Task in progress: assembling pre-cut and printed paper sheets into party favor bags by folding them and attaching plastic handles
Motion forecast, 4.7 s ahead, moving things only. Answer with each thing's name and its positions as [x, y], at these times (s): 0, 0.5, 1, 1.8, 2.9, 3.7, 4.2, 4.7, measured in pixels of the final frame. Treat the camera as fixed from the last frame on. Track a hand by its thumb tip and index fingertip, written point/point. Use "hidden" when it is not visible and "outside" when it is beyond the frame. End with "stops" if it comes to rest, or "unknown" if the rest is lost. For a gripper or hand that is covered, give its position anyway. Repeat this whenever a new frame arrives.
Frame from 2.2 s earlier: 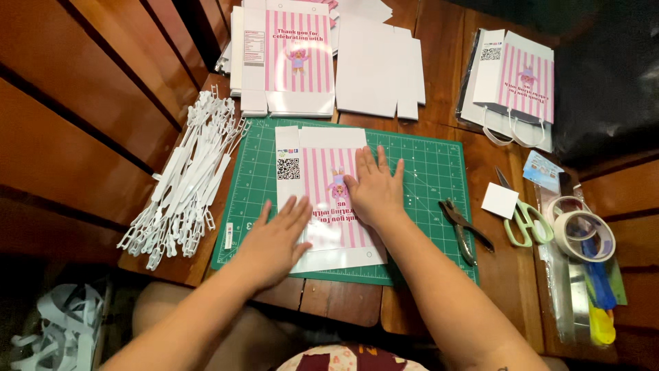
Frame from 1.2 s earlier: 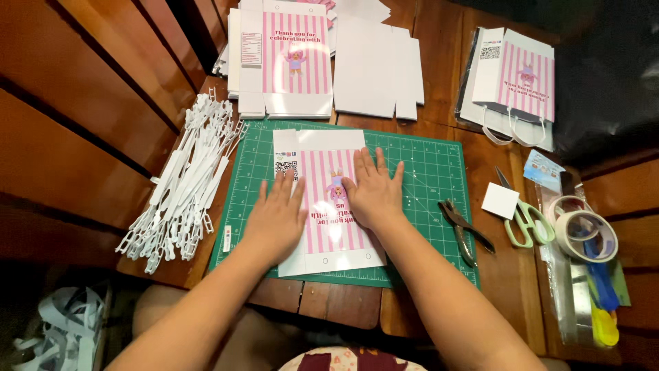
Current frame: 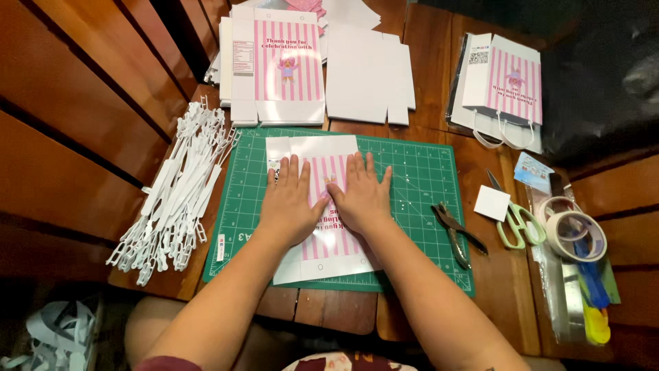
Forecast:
pink striped paper favor bag: [321, 206] [320, 205] [320, 207] [321, 207] [327, 191] [326, 187] stops
left hand: [329, 199]/[306, 166] [331, 196]/[306, 161] [319, 174]/[298, 145] [313, 285]/[319, 245] [290, 270]/[280, 212] [300, 241]/[291, 205] [286, 240]/[281, 247] [285, 240]/[280, 247]
right hand: [326, 182]/[350, 159] [351, 269]/[369, 229] [353, 293]/[371, 247] [360, 283]/[372, 246] [374, 258]/[375, 215] [354, 240]/[365, 224] [364, 233]/[375, 239] [359, 236]/[374, 244]

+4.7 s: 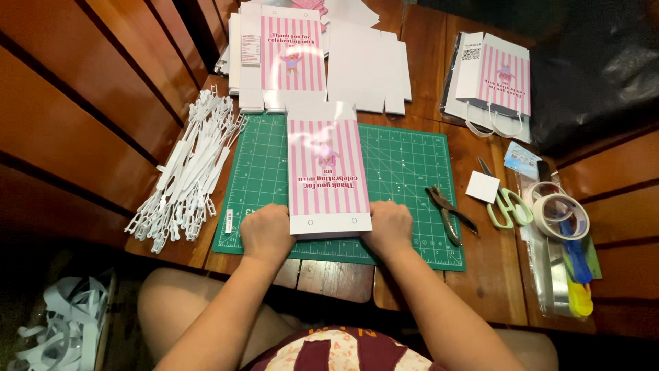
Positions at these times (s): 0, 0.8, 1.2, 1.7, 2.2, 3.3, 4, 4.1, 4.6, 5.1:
pink striped paper favor bag: [326, 167] [331, 172] [332, 167] [332, 162] [328, 154] [327, 158] [322, 152] [321, 154] [325, 154] [329, 157]
left hand: [288, 219]/[283, 226] [302, 214]/[312, 186] [303, 245]/[304, 185] [314, 215]/[295, 180] [330, 197]/[321, 195] [298, 194]/[287, 183] [304, 203]/[305, 202] [297, 203]/[299, 203] [301, 206]/[310, 205] [296, 204]/[284, 179]
right hand: [357, 216]/[371, 224] [361, 218]/[365, 184] [373, 232]/[367, 179] [358, 217]/[367, 179] [349, 197]/[373, 167] [349, 204]/[347, 199] [350, 203]/[345, 209] [353, 204]/[346, 211] [350, 195]/[346, 198] [363, 197]/[356, 208]

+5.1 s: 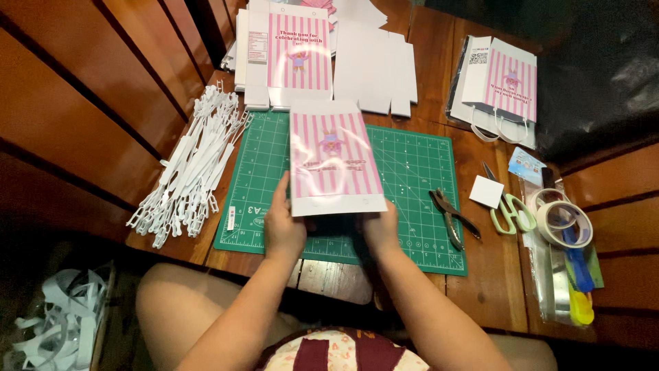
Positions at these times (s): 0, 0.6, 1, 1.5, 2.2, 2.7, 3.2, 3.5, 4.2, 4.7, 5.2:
left hand: [299, 202]/[287, 177] [316, 245]/[315, 188] [314, 245]/[318, 182] [312, 211]/[324, 200] [294, 208]/[311, 182] [302, 206]/[317, 193] [295, 210]/[308, 180] [293, 212]/[308, 184] [291, 214]/[307, 184] [301, 223]/[292, 214] [295, 190]/[310, 193]
right hand: [366, 197]/[359, 209] [380, 236]/[362, 196] [352, 237]/[344, 191] [346, 210]/[348, 210] [360, 203]/[361, 207] [341, 201]/[342, 211] [349, 198]/[346, 200] [366, 207]/[365, 205] [374, 216]/[357, 196] [386, 209]/[394, 203] [367, 195]/[354, 205]

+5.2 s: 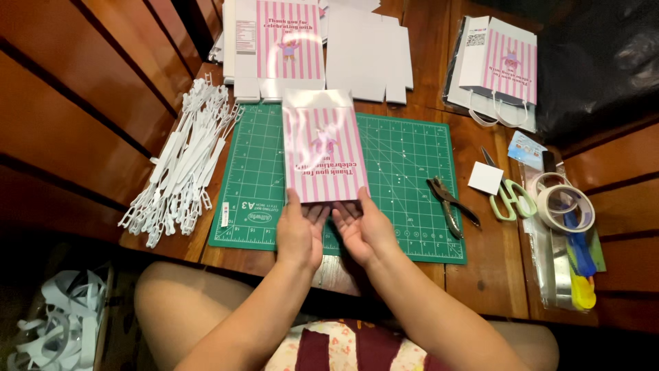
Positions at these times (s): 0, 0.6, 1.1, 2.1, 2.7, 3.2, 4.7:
pink striped paper favor bag: [323, 147] [317, 145] [323, 151] [309, 157] [309, 156] [311, 156] [340, 159]
left hand: [289, 183]/[304, 185] [274, 186]/[297, 184] [303, 216]/[291, 164] [276, 226]/[285, 193] [285, 205]/[292, 178] [276, 201]/[279, 183] [336, 240]/[329, 197]
right hand: [363, 186]/[351, 196] [376, 182]/[362, 208] [372, 209]/[368, 168] [351, 210]/[337, 190] [355, 204]/[337, 193] [348, 202]/[335, 193] [337, 232]/[334, 199]

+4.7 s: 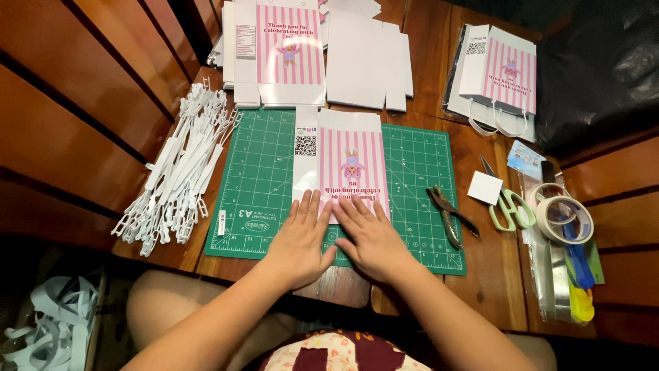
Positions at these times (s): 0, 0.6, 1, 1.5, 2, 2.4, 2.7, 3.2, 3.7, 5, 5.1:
pink striped paper favor bag: [340, 167] [342, 169] [338, 169] [338, 169] [339, 168] [341, 167] [341, 164] [332, 152] [329, 158] [312, 163] [313, 162]
left hand: [335, 250]/[328, 205] [338, 175]/[329, 148] [339, 170]/[331, 144] [337, 177]/[334, 152] [314, 193]/[315, 167] [319, 228]/[322, 183] [317, 222]/[327, 191] [287, 207]/[290, 169] [285, 202]/[283, 171] [277, 164]/[276, 153] [299, 158]/[297, 146]
right hand: [336, 241]/[333, 207] [332, 240]/[330, 205] [347, 165]/[361, 142] [344, 160]/[357, 137] [364, 165]/[358, 151] [391, 188]/[397, 174] [386, 228]/[393, 192] [370, 205]/[378, 166] [360, 198]/[354, 174] [335, 161]/[330, 152] [326, 155]/[323, 146]

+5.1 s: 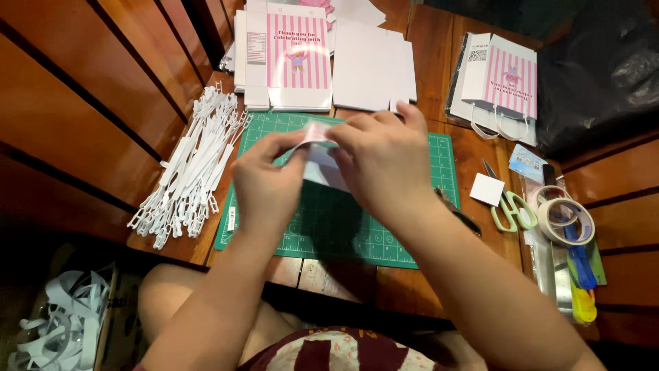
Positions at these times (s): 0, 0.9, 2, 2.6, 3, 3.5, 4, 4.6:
pink striped paper favor bag: [323, 155] [339, 150] [339, 160] [345, 164] [344, 161] [338, 157] [338, 159] [344, 159]
left hand: [310, 150]/[309, 139] [321, 130]/[328, 122] [320, 136]/[315, 142] [324, 140]/[319, 141] [320, 143]/[322, 140] [316, 145]/[318, 148] [325, 140]/[325, 142] [329, 141]/[330, 141]
right hand: [336, 148]/[333, 140] [336, 119]/[335, 123] [343, 133]/[351, 137] [346, 139]/[345, 142] [345, 134]/[345, 138] [337, 131]/[342, 141] [332, 128]/[338, 137] [342, 133]/[345, 139]

